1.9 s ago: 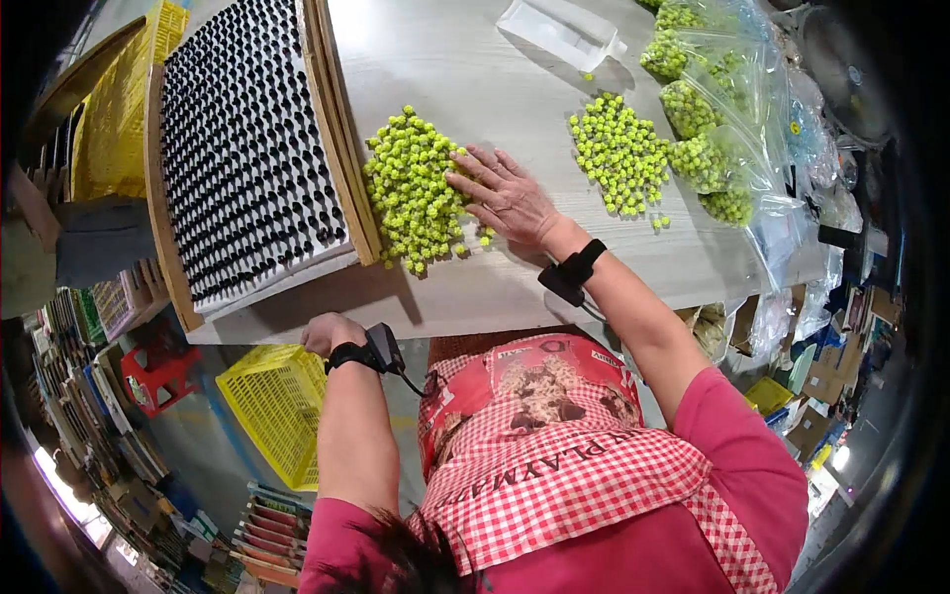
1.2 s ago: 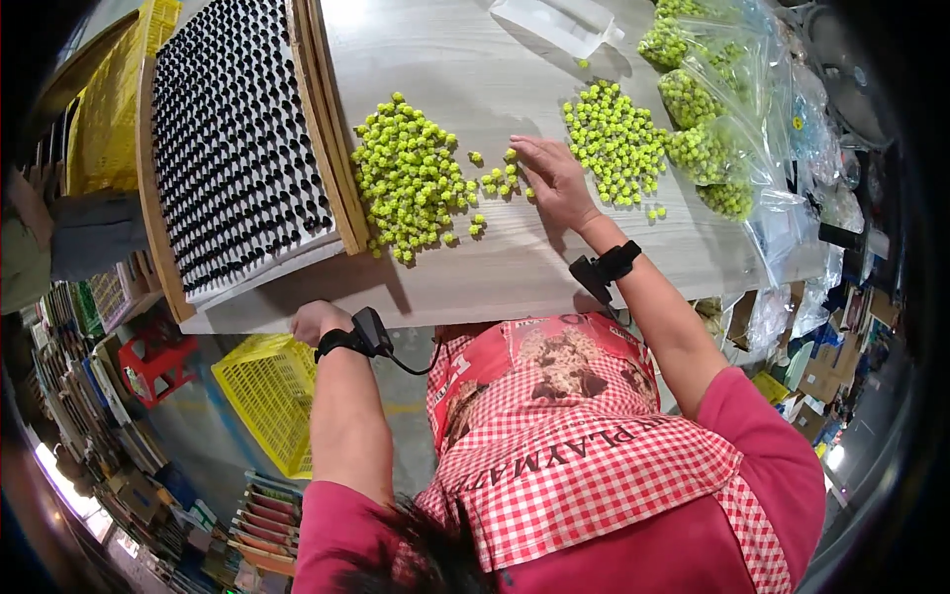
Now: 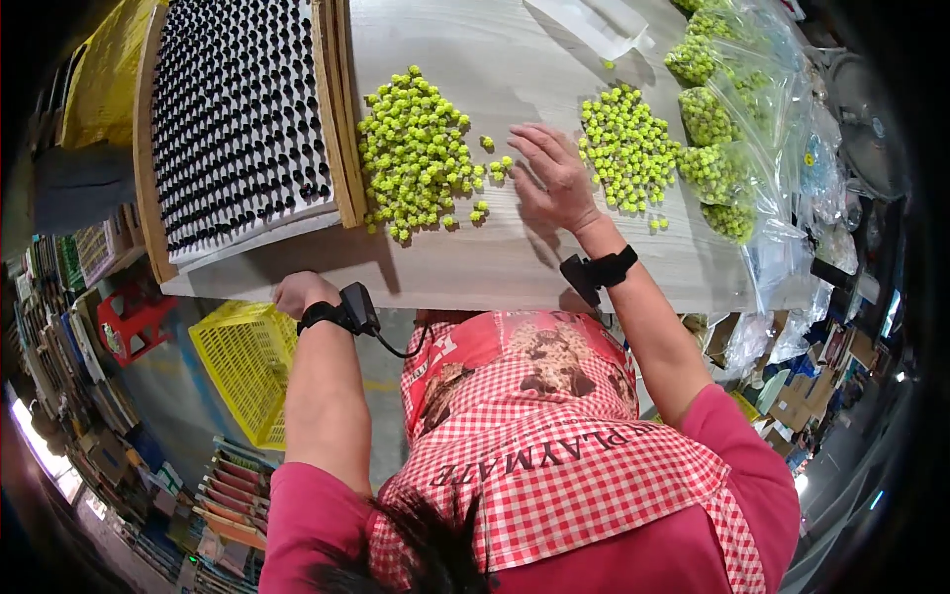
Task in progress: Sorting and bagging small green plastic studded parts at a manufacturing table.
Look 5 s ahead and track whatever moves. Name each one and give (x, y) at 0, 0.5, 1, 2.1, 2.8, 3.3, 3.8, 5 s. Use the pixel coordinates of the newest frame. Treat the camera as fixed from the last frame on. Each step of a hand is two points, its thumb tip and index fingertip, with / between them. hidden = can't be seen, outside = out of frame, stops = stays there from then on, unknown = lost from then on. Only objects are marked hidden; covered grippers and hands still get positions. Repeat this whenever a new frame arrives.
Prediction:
small green studded part: (487, 143) (493, 163) hidden hidden hidden hidden hidden hidden
left hand: (279, 293)/(290, 297) (276, 308)/(284, 316) (275, 301)/(291, 297) (277, 298)/(288, 297) (272, 305)/(291, 299) (272, 301)/(291, 299) (276, 305)/(289, 307) (276, 302)/(290, 298)
right hand: (519, 170)/(515, 145) (510, 171)/(507, 157) (490, 199)/(472, 166) (528, 179)/(526, 162) (538, 183)/(534, 166) (511, 183)/(483, 169) (522, 178)/(515, 168) (546, 160)/(542, 146)

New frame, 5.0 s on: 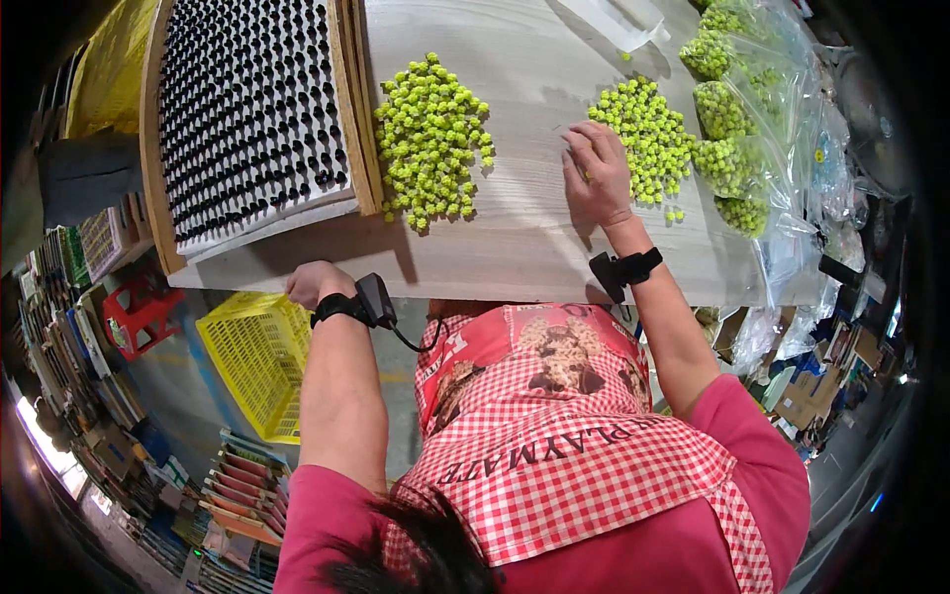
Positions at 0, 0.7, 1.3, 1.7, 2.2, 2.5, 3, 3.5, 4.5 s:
left hand: (287, 291)/(301, 287) (289, 293)/(302, 294) (289, 294)/(300, 297) (288, 291)/(299, 294) (290, 293)/(304, 294) (289, 290)/(297, 296) (287, 296)/(293, 309) (285, 297)/(295, 306) (290, 296)/(305, 295)
right hand: (567, 151)/(563, 137) (525, 154)/(511, 120) (522, 142)/(508, 121) (509, 146)/(497, 132) (522, 127)/(509, 98) (465, 118)/(443, 88) (540, 119)/(529, 83) (537, 117)/(526, 99) (521, 97)/(505, 74)

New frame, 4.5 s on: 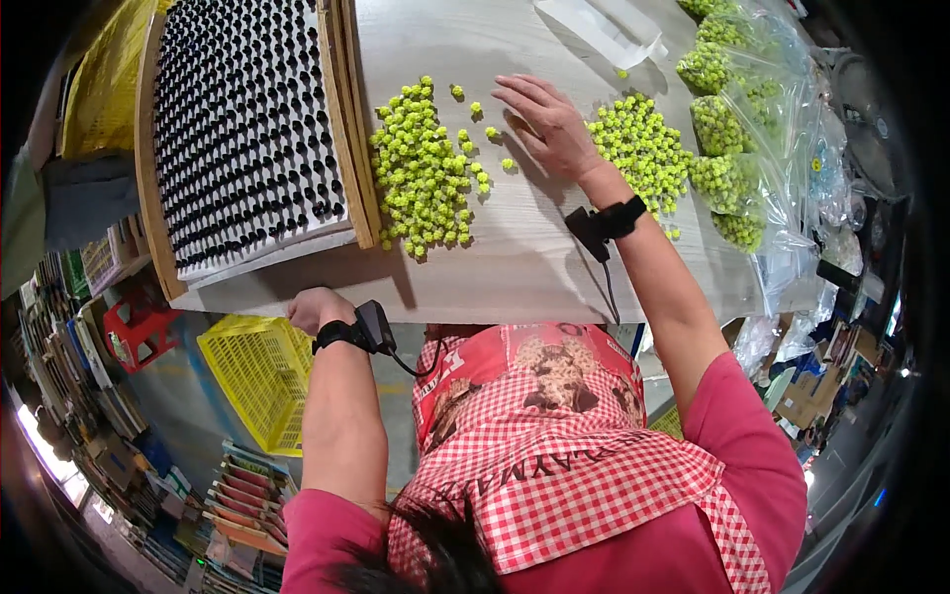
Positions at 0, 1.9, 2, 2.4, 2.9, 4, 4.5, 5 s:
bunch of green studded parts: hidden (486, 168) (499, 173) (514, 165) (533, 165) hidden hidden hidden
right hand: (516, 119)/(500, 96) (483, 180)/(472, 156) (487, 181)/(479, 160) (525, 178)/(525, 134) (535, 180)/(533, 156) (460, 177)/(434, 151) (533, 159)/(524, 128) (520, 174)/(518, 156)

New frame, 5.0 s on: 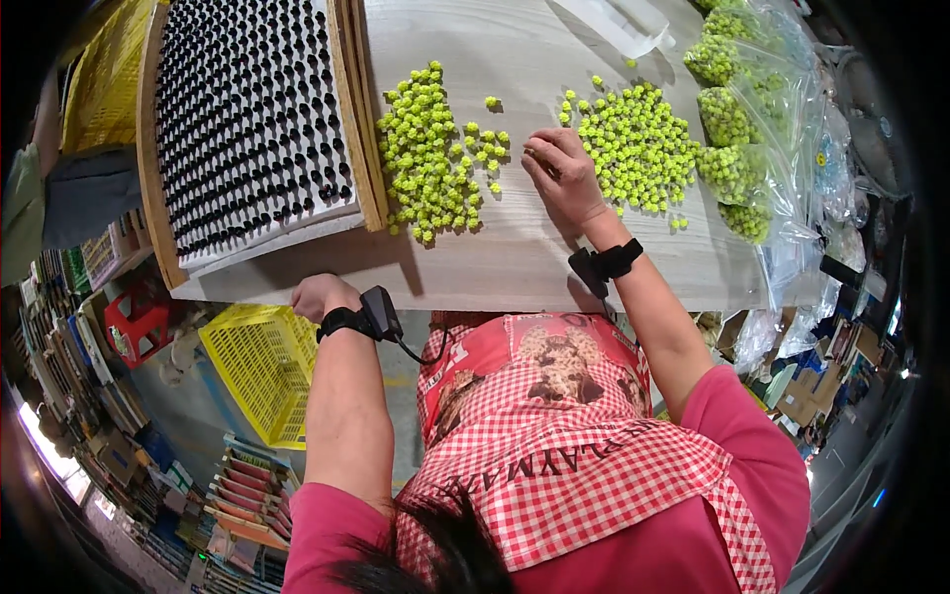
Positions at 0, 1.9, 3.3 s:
right hand: (529, 161)/(527, 143) (490, 148)/(481, 131) (546, 174)/(529, 149)

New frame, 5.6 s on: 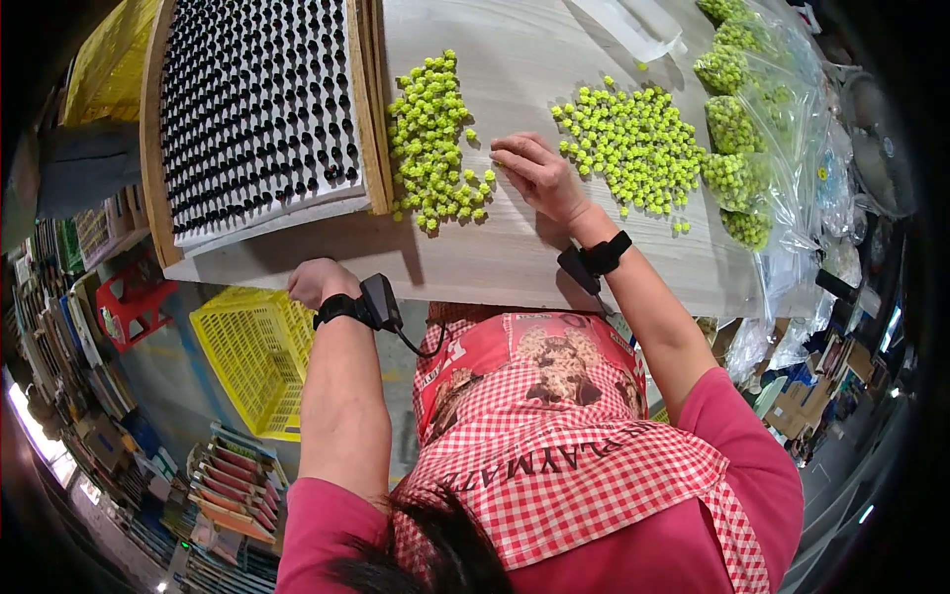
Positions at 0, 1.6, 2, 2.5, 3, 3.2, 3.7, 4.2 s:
small green studded part: hidden hidden (493, 140) (493, 140) (493, 140) (493, 140) (493, 140) (506, 156)
right hand: (506, 169)/(496, 157) (479, 238)/(451, 215) (523, 205)/(505, 172) (531, 177)/(519, 156) (512, 181)/(507, 156) (523, 174)/(520, 155) (490, 164)/(490, 139) (502, 165)/(502, 148)

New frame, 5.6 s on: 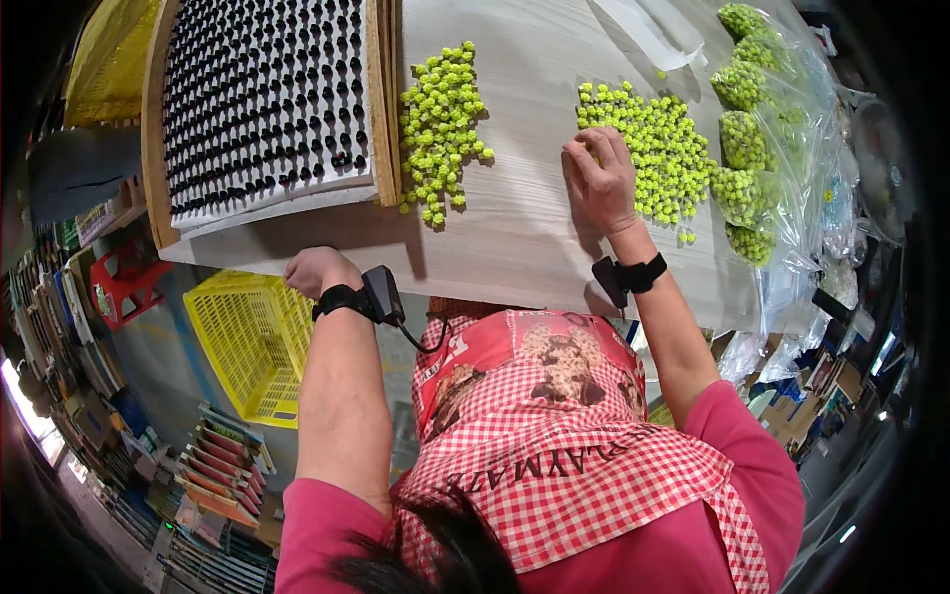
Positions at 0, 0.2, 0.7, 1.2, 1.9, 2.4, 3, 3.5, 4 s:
left hand: (286, 280)/(303, 278) (284, 277)/(304, 273) (302, 256)/(307, 274) (331, 270)/(313, 273) (301, 262)/(302, 270) (288, 274)/(288, 283) (299, 274)/(307, 281) (309, 270)/(310, 280) (279, 304)/(287, 309)
right hand: (571, 158)/(570, 148) (488, 174)/(468, 144) (507, 215)/(487, 178) (541, 191)/(533, 162) (549, 186)/(549, 170) (525, 181)/(505, 157) (560, 170)/(557, 148) (548, 214)/(549, 192) (499, 212)/(488, 183)

